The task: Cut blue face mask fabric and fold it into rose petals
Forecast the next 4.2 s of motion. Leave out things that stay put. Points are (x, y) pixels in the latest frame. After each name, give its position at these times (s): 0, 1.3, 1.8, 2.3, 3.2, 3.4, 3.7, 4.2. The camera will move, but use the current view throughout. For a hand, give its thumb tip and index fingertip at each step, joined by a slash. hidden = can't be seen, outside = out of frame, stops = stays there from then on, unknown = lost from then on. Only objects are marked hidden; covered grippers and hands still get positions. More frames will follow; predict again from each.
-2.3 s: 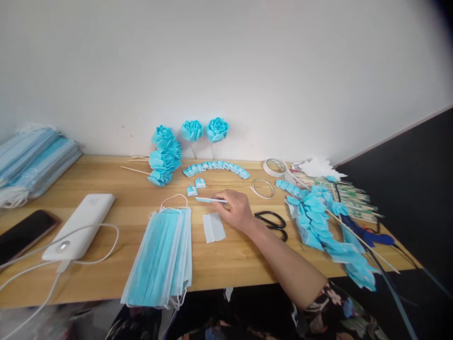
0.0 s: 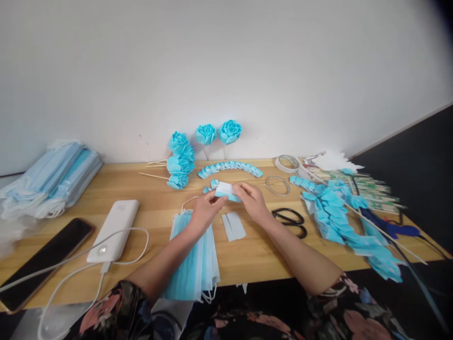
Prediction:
folded blue and white mask fabric piece: (226, 191) (230, 183) (234, 190) (231, 186) (235, 194) (235, 194) (233, 189) (235, 187)
left hand: (229, 197)/(225, 202) (237, 189)/(228, 195) (238, 194)/(230, 199) (234, 191)/(228, 196) (237, 196)/(229, 203) (236, 196)/(228, 205) (230, 190)/(224, 199) (230, 189)/(227, 196)
right hand: (234, 186)/(233, 195) (239, 178)/(239, 188) (243, 182)/(237, 188) (235, 191)/(232, 192) (237, 190)/(235, 192) (239, 188)/(237, 194) (238, 189)/(230, 183) (237, 189)/(237, 193)

